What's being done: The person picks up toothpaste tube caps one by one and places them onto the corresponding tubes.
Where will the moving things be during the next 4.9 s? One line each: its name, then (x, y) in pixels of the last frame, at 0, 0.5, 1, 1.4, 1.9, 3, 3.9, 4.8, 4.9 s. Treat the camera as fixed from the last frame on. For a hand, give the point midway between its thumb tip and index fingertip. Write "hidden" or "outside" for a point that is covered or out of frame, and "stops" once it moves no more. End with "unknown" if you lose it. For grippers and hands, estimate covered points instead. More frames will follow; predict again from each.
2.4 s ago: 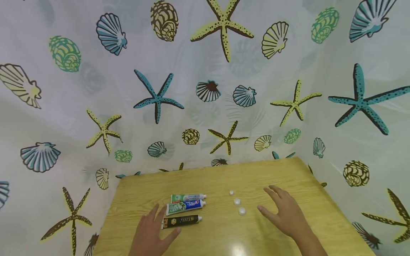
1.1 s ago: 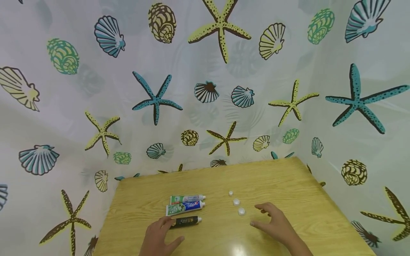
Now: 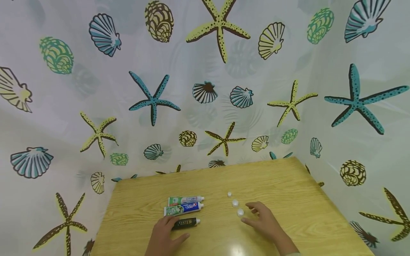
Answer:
black toothpaste tube: (181, 224) (181, 224) (181, 224) (182, 223) (182, 223) (182, 223) (183, 223) (189, 221) (190, 221)
left hand: (187, 221) (189, 219) (191, 218) (190, 218) (190, 218) (188, 219) (188, 219) (193, 217) (194, 217)

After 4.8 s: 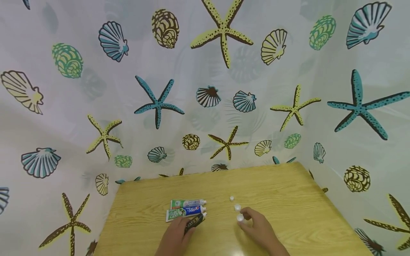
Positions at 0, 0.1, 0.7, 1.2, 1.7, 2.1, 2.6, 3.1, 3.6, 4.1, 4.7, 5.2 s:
black toothpaste tube: (192, 224) (192, 224) (197, 224) (200, 225) (203, 230) (205, 233) (207, 235) (209, 237) stops
white toothpaste cap: (240, 217) (240, 217) (234, 217) (230, 221) (229, 224) (227, 227) stops
left hand: (195, 220) (196, 220) (200, 222) (203, 221) (206, 227) (208, 229) (210, 231) (211, 233) stops
right hand: (238, 213) (237, 213) (232, 213) (228, 216) (226, 219) (226, 221) (225, 224) (224, 224) (224, 224) (225, 225) (224, 219) (227, 221)

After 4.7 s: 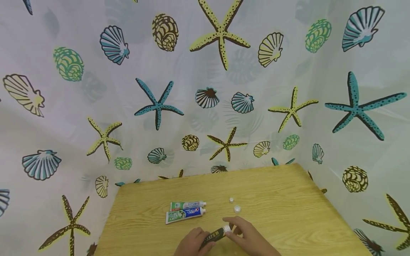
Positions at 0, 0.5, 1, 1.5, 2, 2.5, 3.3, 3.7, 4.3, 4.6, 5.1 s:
right hand: (224, 220) (227, 222) (227, 222) (227, 222) (228, 221) (230, 225) (228, 221) (230, 224) (230, 228) (230, 225) (232, 224)

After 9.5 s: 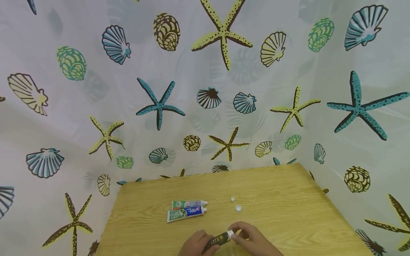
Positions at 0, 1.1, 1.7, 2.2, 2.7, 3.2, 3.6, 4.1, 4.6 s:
black toothpaste tube: (216, 240) (216, 241) (215, 242) (216, 242) (215, 242) (214, 244) (213, 244) (210, 244) (207, 246)
white toothpaste cap: (231, 234) (230, 234) (230, 235) (231, 236) (230, 235) (229, 237) (228, 237) (226, 239) (223, 243)

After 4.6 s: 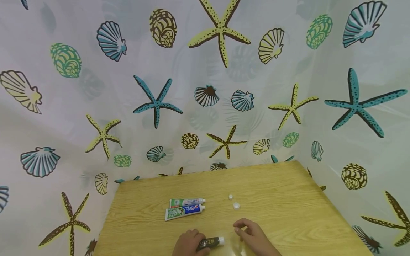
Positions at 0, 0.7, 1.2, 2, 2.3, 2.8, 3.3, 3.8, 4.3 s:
left hand: (209, 239) (209, 240) (207, 233) (196, 212) (195, 206) (196, 203) (196, 205) stops
right hand: (234, 222) (238, 211) (240, 207) (237, 202) (236, 203) (234, 203) (234, 202) (234, 204) (234, 206)

